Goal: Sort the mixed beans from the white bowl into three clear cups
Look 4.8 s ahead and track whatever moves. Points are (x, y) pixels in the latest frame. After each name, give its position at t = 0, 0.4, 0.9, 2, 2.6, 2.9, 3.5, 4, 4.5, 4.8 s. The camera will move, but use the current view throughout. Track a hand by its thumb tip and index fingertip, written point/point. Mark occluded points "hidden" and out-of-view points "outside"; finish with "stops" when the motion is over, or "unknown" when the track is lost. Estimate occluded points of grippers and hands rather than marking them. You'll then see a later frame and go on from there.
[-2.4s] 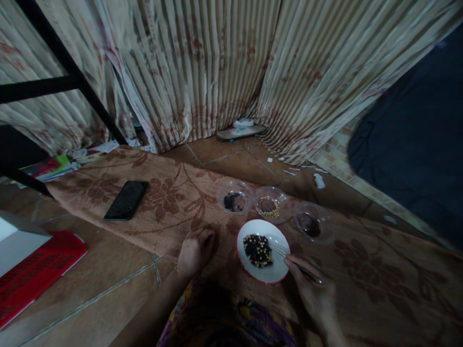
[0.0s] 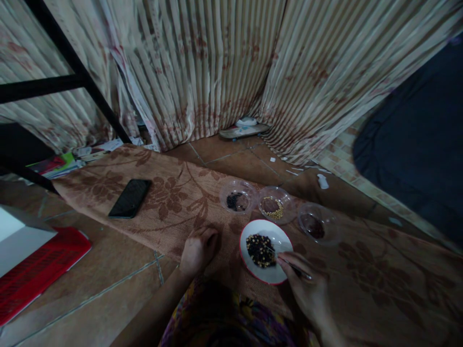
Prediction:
metal tweezers: (291, 266) (294, 264) (291, 264) (291, 266) (296, 232) (274, 209) (303, 259) (296, 257) stops
right hand: (281, 262)/(277, 259) (283, 260)/(280, 258) (280, 261)/(278, 257) (280, 262)/(277, 260) (279, 226)/(281, 224) (264, 206)/(264, 203) (298, 259)/(296, 255) (290, 258)/(287, 253) stops

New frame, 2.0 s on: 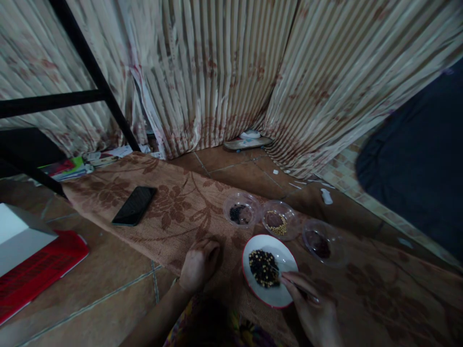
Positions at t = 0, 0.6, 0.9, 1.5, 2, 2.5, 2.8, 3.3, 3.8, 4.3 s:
metal tweezers: (297, 287) (302, 250) (279, 225) (309, 281) (301, 278) (300, 280) (300, 280) (356, 287) (342, 283) (299, 273)
right hand: (285, 282)/(281, 279) (284, 243)/(286, 241) (269, 221)/(268, 218) (303, 281)/(301, 276) (295, 278)/(292, 273) (294, 277)/(291, 274) (295, 280)/(290, 276) (336, 274)/(333, 269) (327, 270)/(322, 265) (292, 271)/(287, 267)

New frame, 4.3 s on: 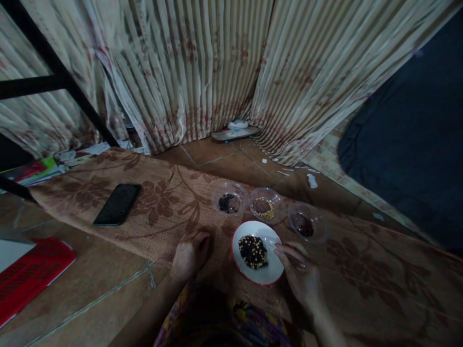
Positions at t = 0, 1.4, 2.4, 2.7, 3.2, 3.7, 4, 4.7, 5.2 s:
metal tweezers: (284, 254) (283, 258) (318, 262) (289, 258) (284, 258) stops
right hand: (279, 253)/(274, 250) (276, 257)/(272, 255) (303, 253)/(300, 250) (281, 258)/(278, 254) (278, 257)/(274, 254) stops

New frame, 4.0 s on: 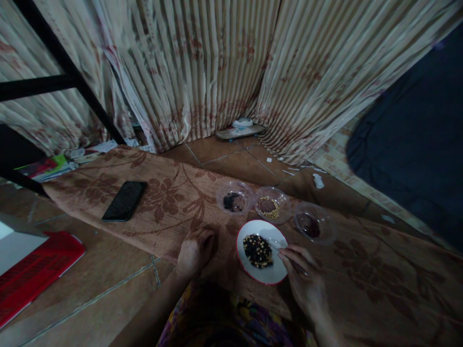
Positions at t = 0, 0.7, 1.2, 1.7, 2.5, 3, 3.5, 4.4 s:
metal tweezers: (289, 258) (288, 257) (288, 257) (290, 251) (302, 240) (248, 206) (245, 205) (243, 205)
right hand: (283, 257)/(278, 254) (282, 257)/(277, 254) (282, 256)/(277, 254) (285, 249)/(281, 246) (289, 234)/(288, 230) (242, 206)/(239, 209) stops

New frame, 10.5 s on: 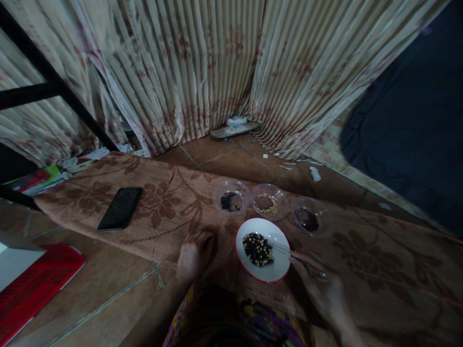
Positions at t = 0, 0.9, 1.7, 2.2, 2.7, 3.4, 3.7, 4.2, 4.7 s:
metal tweezers: (297, 259) (295, 259) (308, 221) (313, 252) (291, 252) (289, 252) (288, 251) (285, 227) (283, 225)
right hand: (293, 261)/(289, 255) (292, 261)/(287, 256) (301, 219)/(298, 216) (301, 246)/(299, 244) (288, 253)/(288, 251) (286, 252)/(282, 252) (285, 252)/(282, 252) (275, 225)/(273, 224) (275, 221)/(273, 221)

